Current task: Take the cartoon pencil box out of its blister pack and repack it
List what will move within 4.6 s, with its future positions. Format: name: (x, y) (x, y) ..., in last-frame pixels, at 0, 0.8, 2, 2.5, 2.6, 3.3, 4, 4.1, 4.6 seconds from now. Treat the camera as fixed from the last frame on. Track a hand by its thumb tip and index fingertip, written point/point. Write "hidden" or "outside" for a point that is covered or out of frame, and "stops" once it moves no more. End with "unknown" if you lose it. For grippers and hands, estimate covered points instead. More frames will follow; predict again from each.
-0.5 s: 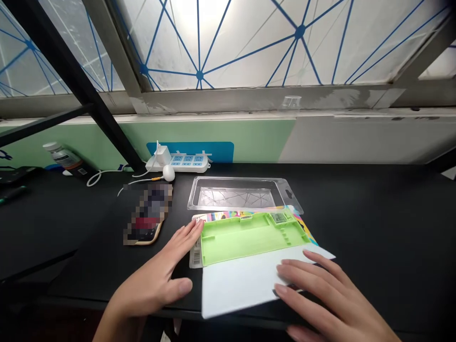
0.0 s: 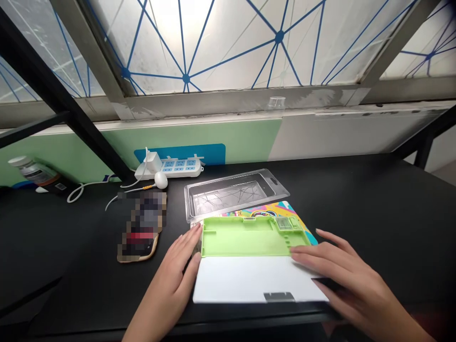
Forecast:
cartoon pencil box with green interior: (252, 238) (253, 201) (228, 192) (228, 192) (228, 192) (224, 202) stops
clear plastic blister tray: (235, 195) (235, 195) (235, 195) (235, 195) (235, 195) (228, 200) (229, 202) stops
colorful printed backing card: (253, 229) (253, 229) (253, 231) (265, 239) (269, 241) (300, 221) (312, 200) (313, 200) (323, 200)
left hand: (198, 256)/(202, 227) (207, 233)/(201, 203) (216, 197)/(210, 183) (216, 198)/(210, 183) unknown
right hand: (309, 272)/(290, 255) (292, 211)/(292, 182) (255, 269)/(232, 229) (260, 267)/(243, 232) (257, 247)/(251, 224) (279, 201)/(285, 205) (290, 182)/(293, 187) (289, 182)/(291, 185) (277, 190)/(276, 186)

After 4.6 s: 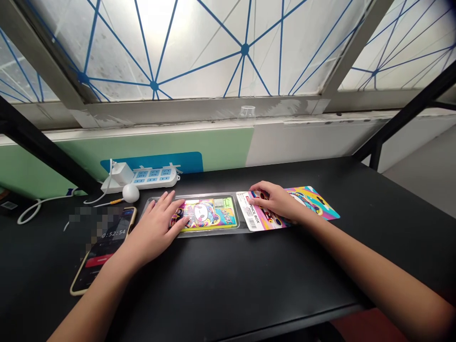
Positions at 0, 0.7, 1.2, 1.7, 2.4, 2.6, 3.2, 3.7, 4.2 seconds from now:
cartoon pencil box with green interior: (197, 215) (210, 218) (204, 218) hidden hidden hidden (218, 214) (211, 217) (213, 217)
clear plastic blister tray: (201, 216) (213, 218) (192, 217) hidden hidden hidden (210, 219) (200, 218) (205, 216)
colorful printed backing card: (288, 208) (281, 215) (267, 215) (224, 219) (224, 219) (220, 219) (214, 233) (206, 231) (210, 227)
left hand: (187, 217)/(185, 203) (201, 219)/(200, 208) (139, 193)/(159, 183) (150, 197)/(169, 190) (190, 220)/(189, 201) (187, 218)/(183, 197) (184, 235)/(190, 240) (198, 235)/(188, 235) (193, 225)/(193, 207)
right hand: (248, 199)/(249, 194) (239, 204)/(239, 196) (238, 233)/(237, 208) (184, 276)/(185, 219) (245, 205)/(247, 199) (246, 204)/(250, 196) (248, 235)/(242, 235) (235, 211)/(219, 209) (242, 203)/(221, 198)

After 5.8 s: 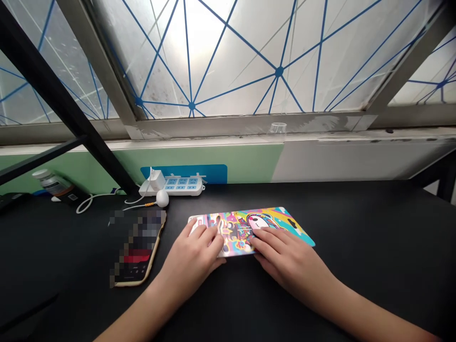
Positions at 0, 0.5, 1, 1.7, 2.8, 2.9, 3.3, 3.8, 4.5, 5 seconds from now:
cartoon pencil box with green interior: hidden hidden hidden hidden (219, 239) (222, 241) (221, 233) (232, 218) (234, 223) (231, 223)
clear plastic blister tray: hidden hidden hidden hidden (219, 244) (221, 245) (224, 234) (236, 217) (238, 221) (234, 216)
colorful printed backing card: (248, 231) (243, 232) (244, 232) (243, 233) (288, 246) (290, 244) (318, 238) (276, 304) (247, 276) (247, 276)
left hand: (221, 253)/(223, 241) (225, 248)/(229, 232) (234, 253)/(239, 234) (225, 243)/(223, 221) (228, 265)/(219, 218) (235, 261)/(226, 218) (226, 244)/(221, 215) (227, 225)/(225, 206) (228, 237)/(223, 210) (213, 235)/(213, 220)
right hand: (260, 251)/(249, 241) (240, 291)/(226, 246) (237, 291)/(228, 246) (241, 287)/(229, 242) (285, 280)/(272, 238) (269, 280)/(259, 237) (302, 247)/(278, 232) (247, 337)/(224, 301) (245, 230)/(247, 212) (256, 233)/(252, 224)

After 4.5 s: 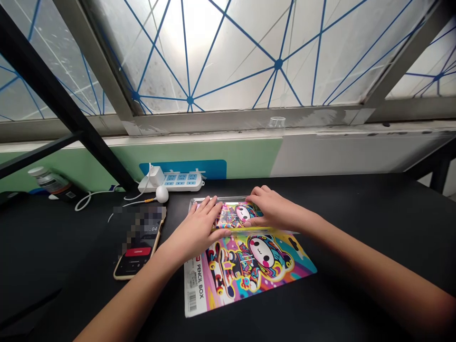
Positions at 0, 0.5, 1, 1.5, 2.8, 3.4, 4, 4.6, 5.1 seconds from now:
cartoon pencil box with green interior: (234, 216) (231, 214) (246, 269) (245, 266) (243, 267) (245, 267) (249, 266) (250, 267) (249, 232)
left hand: (228, 230)/(223, 204) (213, 228)/(213, 213) (214, 304)/(212, 262) (209, 298)/(197, 245) (204, 286)/(192, 247) (212, 295)/(203, 249) (204, 283)/(199, 245) (193, 308)/(197, 247) (210, 262)/(198, 218)
right hand: (245, 223)/(247, 205) (256, 224)/(252, 215) (285, 304)/(265, 287) (256, 272)/(253, 252) (243, 256)/(240, 247) (248, 250)/(245, 246) (308, 319)/(295, 256) (300, 285)/(295, 249) (299, 249)/(296, 218)

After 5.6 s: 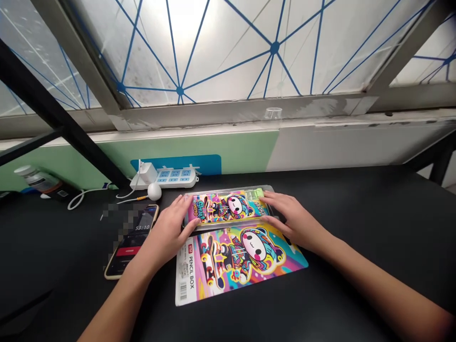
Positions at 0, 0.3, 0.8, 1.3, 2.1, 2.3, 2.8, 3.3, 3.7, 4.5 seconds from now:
cartoon pencil box with green interior: (230, 208) (228, 211) (225, 210) (222, 210) (222, 210) (222, 218) (219, 223) (220, 224) (222, 223) hidden
clear plastic blister tray: (233, 208) (232, 211) (229, 211) (226, 211) (226, 211) (224, 220) (221, 224) (223, 225) (224, 224) hidden
colorful printed backing card: (241, 260) (241, 260) (241, 260) (241, 265) (270, 307) (282, 299) (311, 232) (330, 232) (325, 236) (257, 233)
left hand: (197, 219)/(193, 197) (209, 221)/(204, 199) (230, 216)/(222, 195) (224, 216)/(217, 196) (223, 218)/(219, 199) (223, 220)/(220, 205) (225, 224)/(221, 211) (226, 224)/(221, 211) (231, 225)/(225, 211) unknown
right hand: (265, 216)/(260, 200) (272, 228)/(264, 213) (261, 261)/(249, 245) (244, 306)/(230, 262) (247, 274)/(257, 264) (264, 260)/(279, 253) (286, 211)/(292, 212) (290, 211)/(297, 211) (282, 211)/(290, 210) (234, 233)/(233, 210)

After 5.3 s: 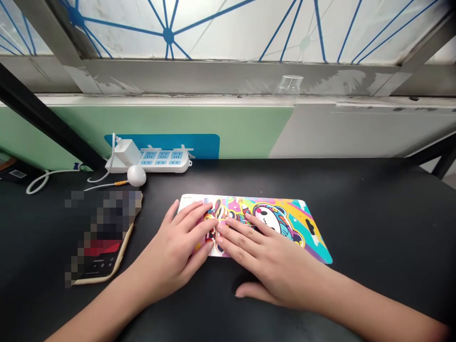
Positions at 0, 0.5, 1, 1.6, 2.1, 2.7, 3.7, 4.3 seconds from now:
colorful printed backing card: (251, 227) (241, 232) (232, 247) (242, 249) (250, 249) stops
right hand: (234, 294)/(216, 241) (236, 280)/(214, 249) (256, 267)/(260, 247) (276, 266)/(281, 244) (286, 279)/(288, 251) (289, 285)/(289, 256) (288, 282)/(280, 248) (271, 224)/(271, 205)

